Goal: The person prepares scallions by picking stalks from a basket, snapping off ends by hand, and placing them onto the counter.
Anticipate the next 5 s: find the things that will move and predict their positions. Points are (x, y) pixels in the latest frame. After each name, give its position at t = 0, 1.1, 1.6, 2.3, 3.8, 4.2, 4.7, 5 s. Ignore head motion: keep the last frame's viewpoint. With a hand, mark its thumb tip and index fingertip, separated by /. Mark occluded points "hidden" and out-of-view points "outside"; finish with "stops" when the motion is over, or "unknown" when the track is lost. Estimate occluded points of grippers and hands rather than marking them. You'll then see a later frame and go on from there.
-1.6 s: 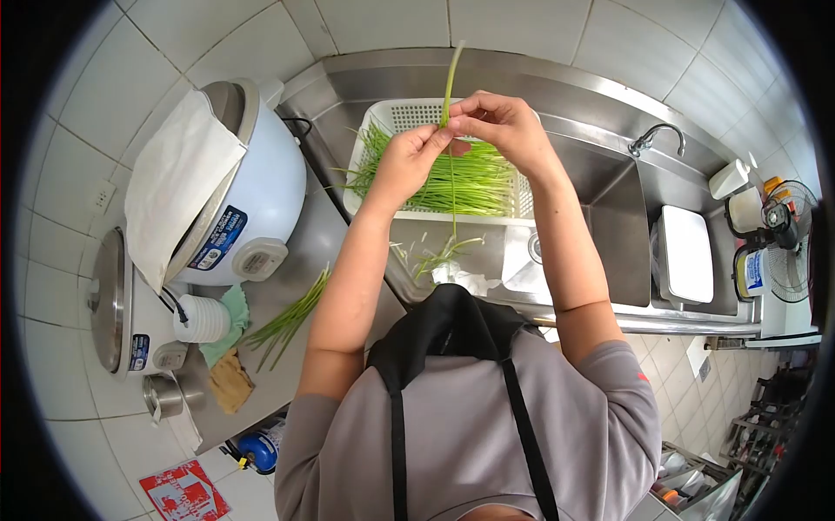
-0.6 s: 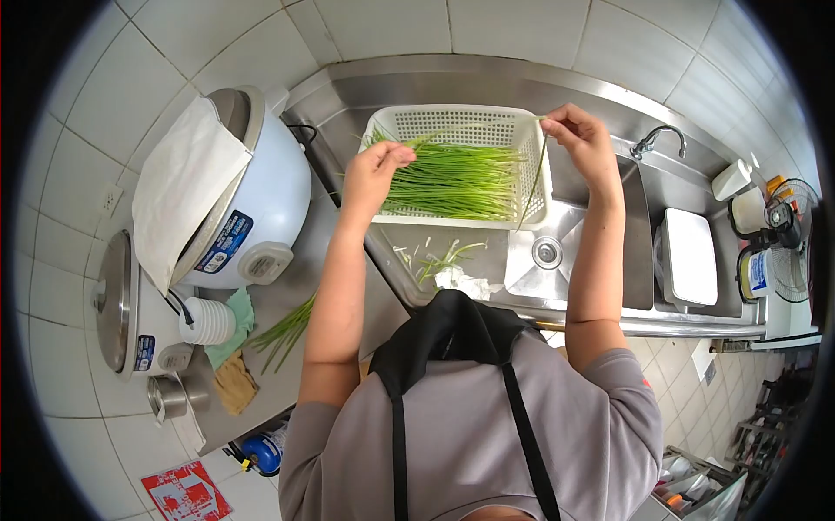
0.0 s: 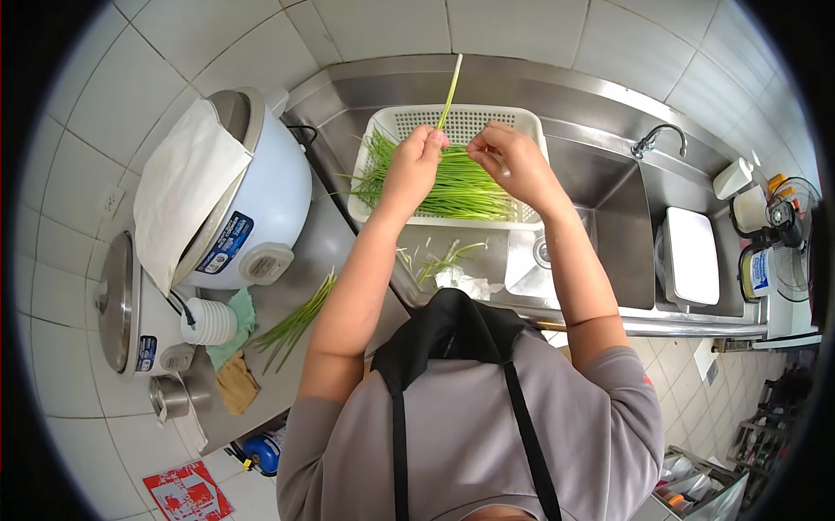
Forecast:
green scallion stalks: (440, 128) (350, 136) (351, 127) (379, 133) (495, 171) (582, 218) (606, 216) (586, 215)
left hand: (439, 131)/(443, 145) (337, 107)/(358, 99) (331, 113)/(349, 103) (374, 122)/(396, 120) (486, 190)/(493, 184) (568, 203)/(570, 209) (609, 202)/(606, 215) (593, 207)/(587, 211)
right hand: (476, 153)/(477, 147) (448, 199)/(450, 197) (434, 165)/(428, 173) (430, 136)/(421, 140) (530, 129)/(521, 121) (626, 207)/(620, 210) (627, 219)/(623, 225) (608, 214)/(603, 218)

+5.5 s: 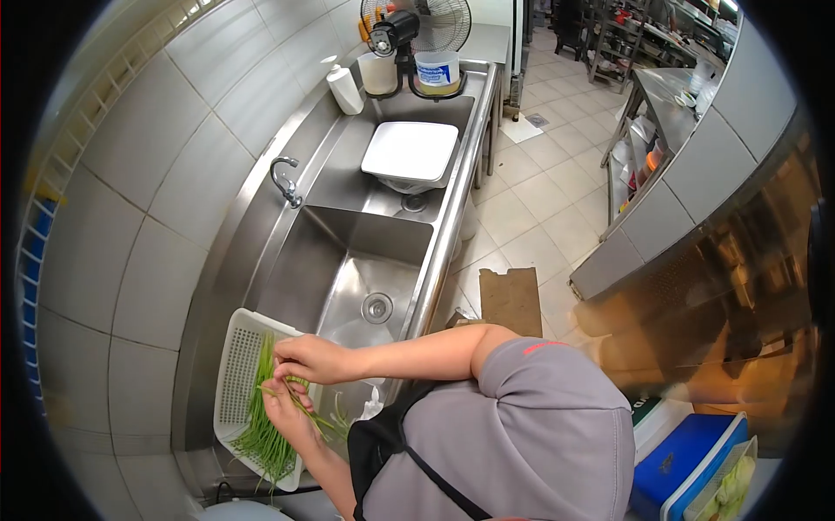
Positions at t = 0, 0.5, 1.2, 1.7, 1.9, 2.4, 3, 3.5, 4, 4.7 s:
green scallion stalks: (287, 387) (252, 447) (262, 431) (264, 420) (265, 418) (264, 421) (264, 415) (266, 407) stops
left hand: (271, 380)/(284, 381) (234, 434)/(242, 430) (251, 418)/(258, 417) (257, 411)/(264, 411) (255, 411)/(262, 411) (258, 411)/(263, 411) (259, 405)/(266, 407) (262, 400)/(269, 401) (266, 401)/(274, 400) (269, 403)/(278, 398)
right hand: (279, 376)/(286, 367) (272, 409)/(278, 400) (266, 413)/(265, 407) (271, 407)/(273, 399) (264, 398)/(266, 392) (265, 401)/(267, 394) (265, 398)/(264, 388) (272, 395)/(273, 385) (274, 397)/(271, 390) (279, 400)/(274, 396)

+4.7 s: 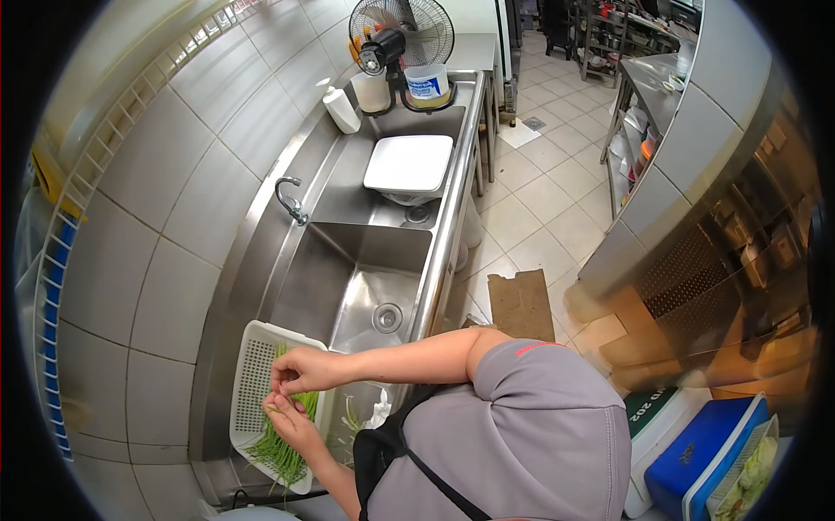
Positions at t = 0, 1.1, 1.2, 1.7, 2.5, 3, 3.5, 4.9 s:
green scallion stalks: (278, 404) (272, 411) (272, 411) (276, 415) (271, 417) (275, 413) (277, 432) (272, 488)
thin green scallion stalk: hidden hidden hidden hidden hidden hidden (277, 370) (281, 314)
left hand: (276, 397)/(285, 393) (259, 402)/(283, 396) (262, 402)/(284, 396) (264, 407)/(286, 397) (257, 411)/(286, 409) (262, 406)/(288, 405) (272, 416)/(288, 427) (267, 475)/(275, 479)
right hand: (284, 393)/(281, 390) (280, 405)/(260, 395) (278, 403)/(258, 393) (282, 410)/(283, 405) (289, 417)/(287, 412) (291, 412)/(291, 406) (282, 363)/(281, 360) (291, 300)/(292, 298)

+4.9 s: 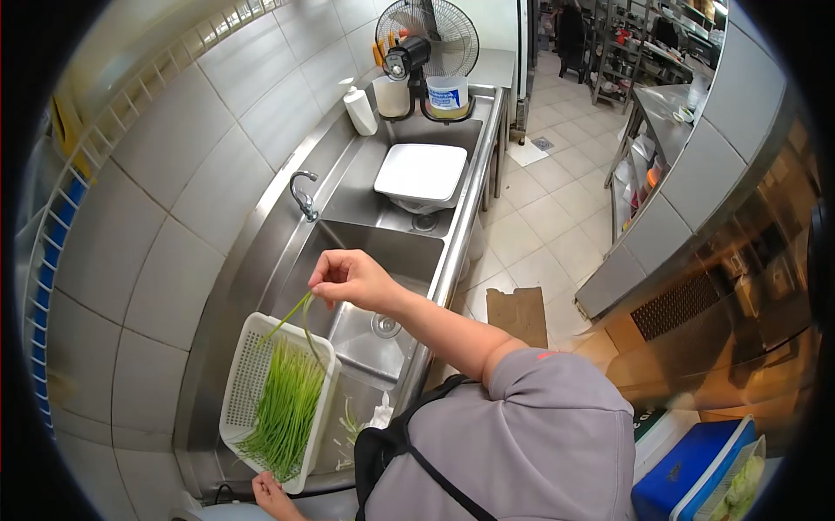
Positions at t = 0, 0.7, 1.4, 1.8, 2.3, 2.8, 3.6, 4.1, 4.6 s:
green scallion stalks: (265, 486) (265, 486) (269, 486) (258, 467) (275, 426) (285, 420) (238, 505) outside outside
thin green scallion stalk: (304, 305) (298, 315) (304, 316) (297, 351) (286, 397) (284, 404) hidden hidden hidden
left hand: (261, 472)/(268, 476) (266, 475)/(268, 474) (270, 474)/(273, 475) (256, 455)/(261, 453) (281, 412)/(274, 400) (287, 406)/(297, 410) (234, 506)/(239, 502) outside outside
right hand: (316, 292)/(318, 290) (312, 303)/(311, 300) (316, 305)/(315, 302) (302, 343)/(301, 341) (299, 391)/(296, 387) (291, 401)/(283, 393) (285, 394)/(260, 384) (270, 366)/(260, 364) (259, 365)/(257, 367)

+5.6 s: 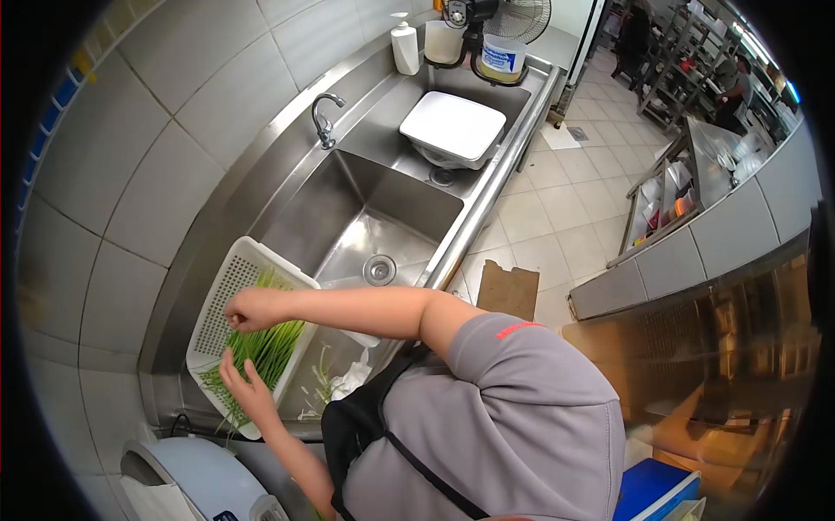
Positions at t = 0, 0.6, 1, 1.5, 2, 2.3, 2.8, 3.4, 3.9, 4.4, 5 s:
green scallion stalks: (235, 331) (233, 340) (233, 345) (231, 342) (232, 347) (233, 346) (217, 368) (225, 338) (217, 332) (224, 343) (231, 352)
thin green scallion stalk: hidden hidden hidden hidden hidden hidden (248, 306) (238, 301) (233, 290) (240, 308) (243, 316)
left hand: (247, 361)/(234, 350) (238, 345)/(236, 337) (236, 350)/(236, 345) (235, 352)/(234, 347) (239, 352)/(239, 346) (235, 353)/(236, 348) (221, 360)/(220, 358) (232, 323)/(236, 320) (225, 318)/(228, 315) (232, 324)/(235, 321) (242, 333)/(242, 334)
right hand: (243, 329)/(239, 325) (239, 339)/(236, 328) (236, 345)/(232, 334) (235, 344)/(234, 335) (235, 344)/(236, 335) (237, 341)/(241, 330) (255, 306)/(254, 303) (241, 298)/(239, 293) (245, 261)/(235, 247) (247, 300)/(240, 295) (249, 309)/(250, 305)

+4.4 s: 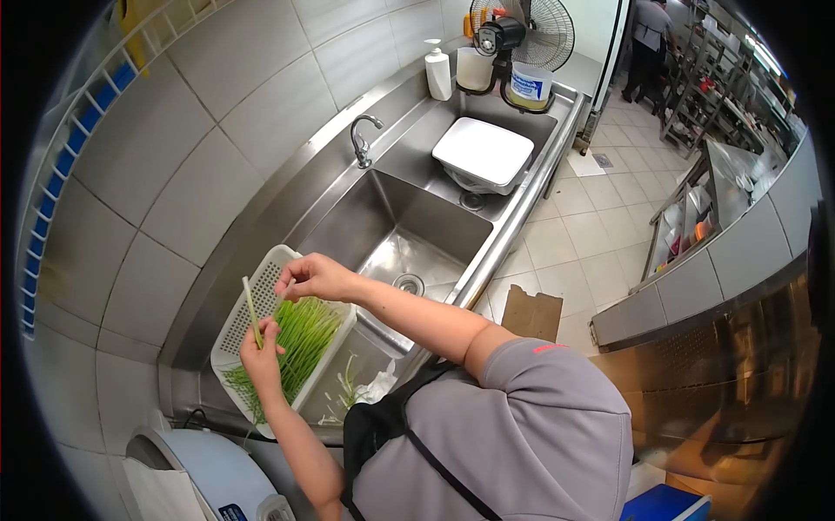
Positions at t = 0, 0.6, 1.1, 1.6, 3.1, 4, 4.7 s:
green scallion stalks: (258, 339) (264, 348) (224, 365) (214, 375) (167, 398) (157, 400) (170, 429)
left hand: (269, 322)/(271, 319) (277, 331)/(277, 332) (227, 345)/(224, 339) (215, 356)/(209, 346) (128, 392)/(129, 381) (126, 400)/(130, 390) (138, 425)/(140, 411)
right hand: (287, 299)/(280, 294) (289, 307)/(290, 304) (298, 333)/(297, 332) (327, 391)/(328, 385) (274, 374)/(277, 371) (277, 352)/(269, 347) (289, 341)/(292, 345)

